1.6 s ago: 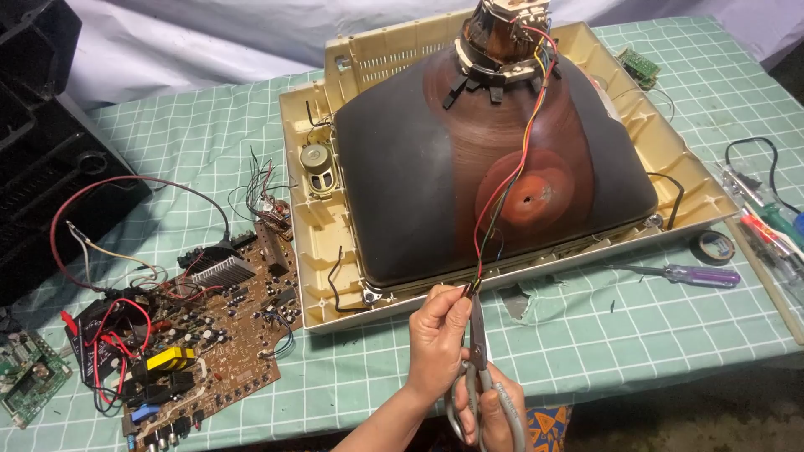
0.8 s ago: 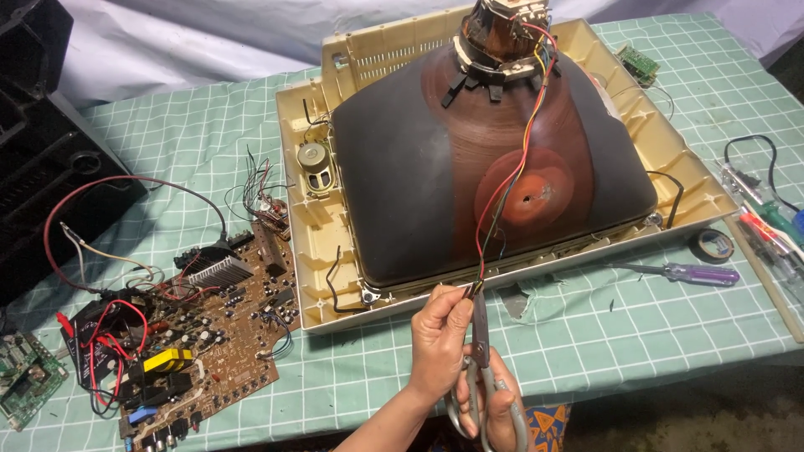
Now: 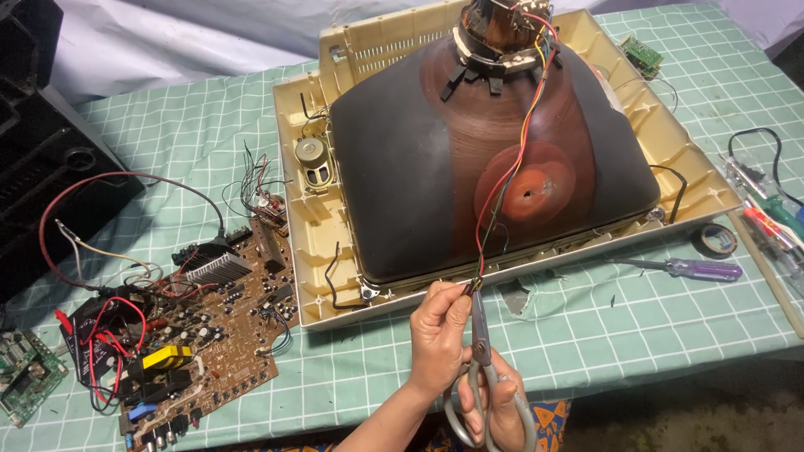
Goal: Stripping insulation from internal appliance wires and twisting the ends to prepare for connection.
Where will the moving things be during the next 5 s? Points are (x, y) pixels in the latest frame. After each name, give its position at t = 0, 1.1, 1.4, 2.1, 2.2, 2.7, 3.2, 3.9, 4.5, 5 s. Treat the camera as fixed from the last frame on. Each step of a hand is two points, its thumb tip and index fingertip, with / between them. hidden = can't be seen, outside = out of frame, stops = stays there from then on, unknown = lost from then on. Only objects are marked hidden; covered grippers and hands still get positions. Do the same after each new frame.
grey-handled scissors: (482, 357) (488, 360) (490, 360) (492, 360) (492, 360) (488, 361) (486, 359) (483, 357) (525, 340) (517, 345)
left hand: (466, 299)/(474, 293) (468, 297)/(478, 298) (469, 298)/(478, 294) (470, 297)/(481, 294) (470, 297)/(481, 294) (469, 298)/(478, 291) (471, 299)/(479, 289) (471, 300)/(477, 287) (478, 303)/(486, 306) (470, 300)/(478, 297)
right hand: (510, 384)/(457, 355) (525, 419)/(463, 348) (527, 423)/(463, 348) (530, 418)/(463, 350) (528, 422)/(463, 349) (529, 412)/(460, 351) (520, 392)/(461, 347) (514, 388)/(463, 354) (507, 355)/(507, 327) (508, 368)/(522, 330)

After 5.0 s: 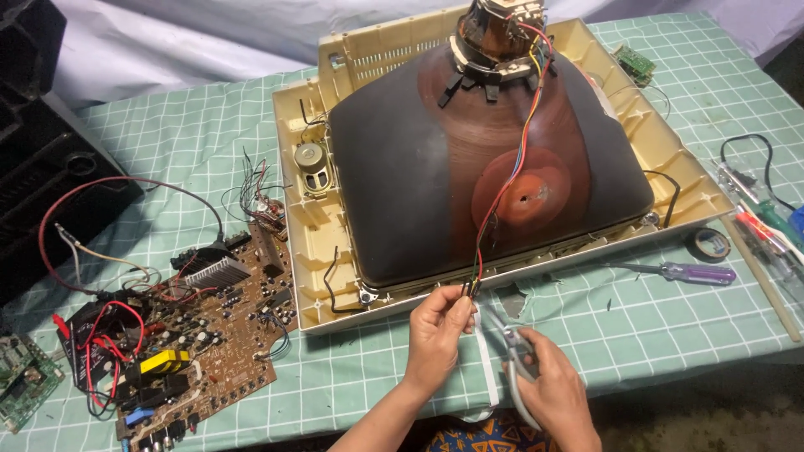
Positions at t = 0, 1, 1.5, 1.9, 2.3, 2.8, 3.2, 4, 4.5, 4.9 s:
grey-handled scissors: (514, 347) (490, 340) (484, 343) stops
multicoloured picture tube wire bundle: (520, 159) (521, 162) (525, 165) (518, 165) (519, 163) (519, 162) (520, 165) (540, 163) (525, 149) (525, 156)
short wires with white connector: hidden hidden hidden hidden hidden hidden (457, 335) (463, 348) (475, 351) (462, 330)
left hand: (467, 301)/(475, 298) (471, 302)/(474, 300) (476, 304)/(478, 301) (474, 304)/(474, 298) (478, 304)/(481, 303) (478, 303)/(479, 301) (474, 299)/(475, 294) (464, 291)/(459, 315) (474, 316)/(458, 335) (460, 296)/(465, 294)
right hand: (504, 370)/(519, 332) (493, 357)/(476, 314) (490, 295)/(489, 285) (486, 289)/(481, 289) (491, 290)/(482, 291) (488, 293)/(481, 294) (492, 281)/(476, 274) (484, 251)/(479, 275) (510, 223)/(503, 246) (489, 264)/(500, 242)

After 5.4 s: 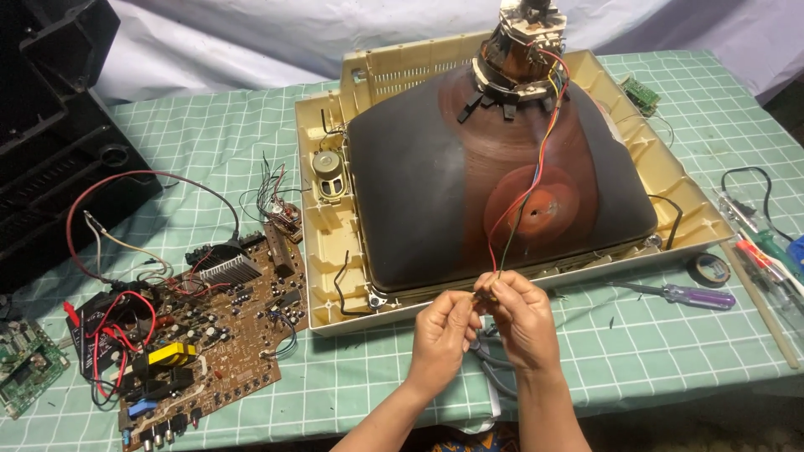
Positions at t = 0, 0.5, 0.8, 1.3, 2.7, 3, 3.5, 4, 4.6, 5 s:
multicoloured picture tube wire bundle: (539, 171) (539, 172) (539, 171) (538, 171) (465, 182) stops
short wires with white connector: (475, 329) (474, 331) (461, 348) (475, 339) (386, 379) (376, 390) (319, 403) (330, 391) (345, 387) (346, 387)
left hand: (468, 302)/(480, 310) (477, 302)/(477, 312) (475, 302)/(476, 315) (472, 304)/(463, 336) (402, 374)/(408, 368) (390, 379)/(395, 366) (383, 386)/(384, 377) (390, 370)/(392, 366) (367, 372)/(375, 367) (364, 373)/(367, 369)
right hand: (495, 282)/(485, 288) (499, 286)/(489, 290) (501, 283)/(493, 289) (501, 262)/(503, 289) (408, 371)/(407, 347) (399, 373)/(403, 354) (388, 382)/(388, 378) (402, 364)/(402, 367) (501, 349)/(508, 328) (502, 372)/(508, 341)

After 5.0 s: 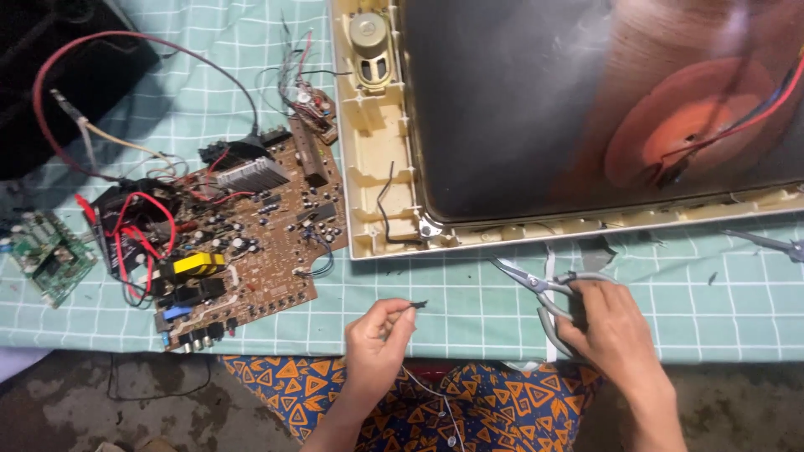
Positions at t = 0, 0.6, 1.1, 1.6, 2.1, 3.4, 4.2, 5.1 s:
grey-handled scissors: (553, 293) (530, 354) (496, 360) (490, 358) (478, 358) (437, 370) (442, 370) (440, 361)
short wires with white connector: (391, 326) (391, 337) (424, 349) (440, 358) (420, 348) (408, 336) (412, 339) (400, 331)
left hand: (412, 315)/(415, 309) (421, 320)/(425, 309) (448, 348)/(453, 342) (446, 340)/(442, 372) (426, 335)/(433, 333) (411, 340)/(413, 329) (416, 339)/(418, 336) (407, 331)/(410, 324)
right hand: (561, 319)/(576, 287) (521, 408)/(528, 308) (467, 355)/(485, 315) (464, 350)/(479, 316) (461, 389)/(469, 310) (424, 404)/(427, 332) (422, 401)/(429, 339) (418, 396)/(430, 328)

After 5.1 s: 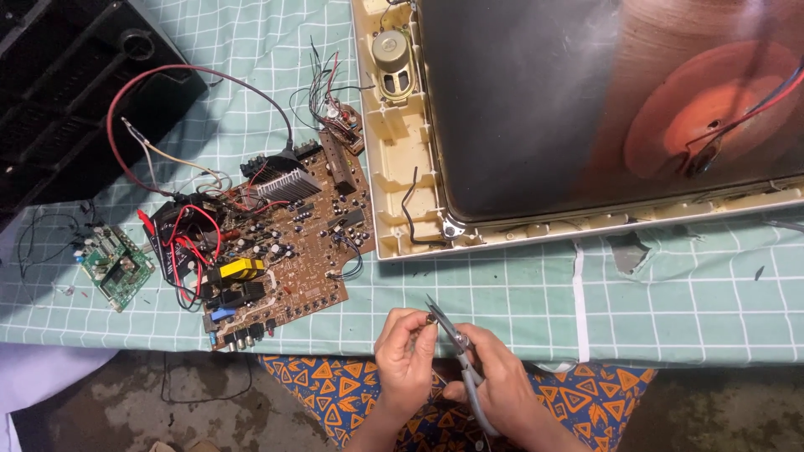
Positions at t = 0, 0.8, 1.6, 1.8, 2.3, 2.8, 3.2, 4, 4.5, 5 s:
grey-handled scissors: (464, 357) (488, 344) (478, 346) (462, 350) (519, 309) (513, 309) (509, 322) stops
short wires with white connector: (423, 326) (434, 330) (434, 347) (439, 351) (448, 335) (448, 327) (458, 331) stops
left hand: (430, 327)/(434, 321) (440, 328)/(443, 322) (461, 341)/(465, 340) (460, 348)/(466, 338) (453, 340)/(457, 341) (450, 333)/(454, 329) (465, 337)/(462, 336) (461, 333)/(469, 339) (464, 334)/(461, 334) (452, 327)/(466, 335)
right hand: (443, 392)/(455, 327) (463, 354)/(470, 319) (447, 359)/(457, 310) (442, 357)/(443, 318) (481, 324)/(495, 283) (479, 320)/(493, 281) (473, 331)/(496, 289) (473, 341)/(490, 297) (476, 329)/(496, 287) (476, 335)/(492, 296)

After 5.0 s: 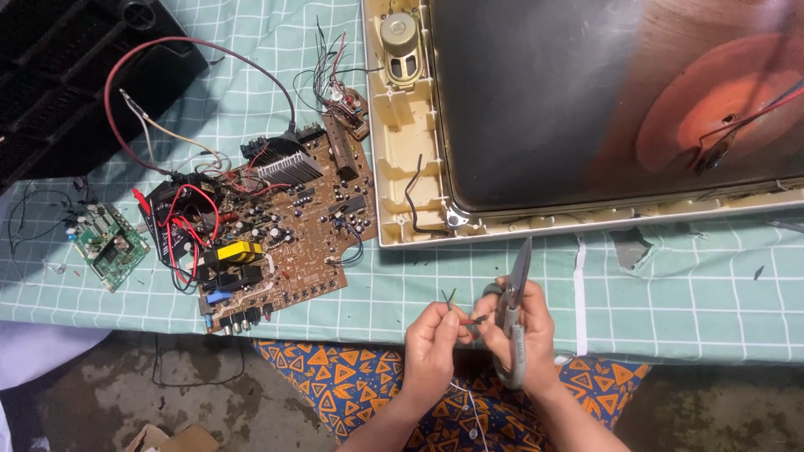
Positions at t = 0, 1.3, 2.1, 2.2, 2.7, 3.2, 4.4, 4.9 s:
grey-handled scissors: (513, 314) (500, 338) (508, 325) (505, 324) (456, 349) (507, 331) (512, 331) (512, 327)
short wires with white connector: (456, 321) (445, 325) (445, 324) (436, 323) (403, 317) (397, 319) (404, 322) (404, 322)
left hand: (454, 315)/(467, 324) (439, 305)/(444, 311) (453, 325)/(459, 332) (450, 320)/(454, 324) (407, 311)/(409, 310) (406, 316)/(402, 326) (416, 323)/(412, 331) (418, 323)/(412, 333)
right hand: (478, 324)/(495, 286) (468, 343)/(488, 309) (475, 331)/(497, 295) (472, 329)/(493, 288) (432, 397)/(456, 308) (493, 366)/(501, 307) (512, 360)/(505, 308) (512, 358)/(505, 306)

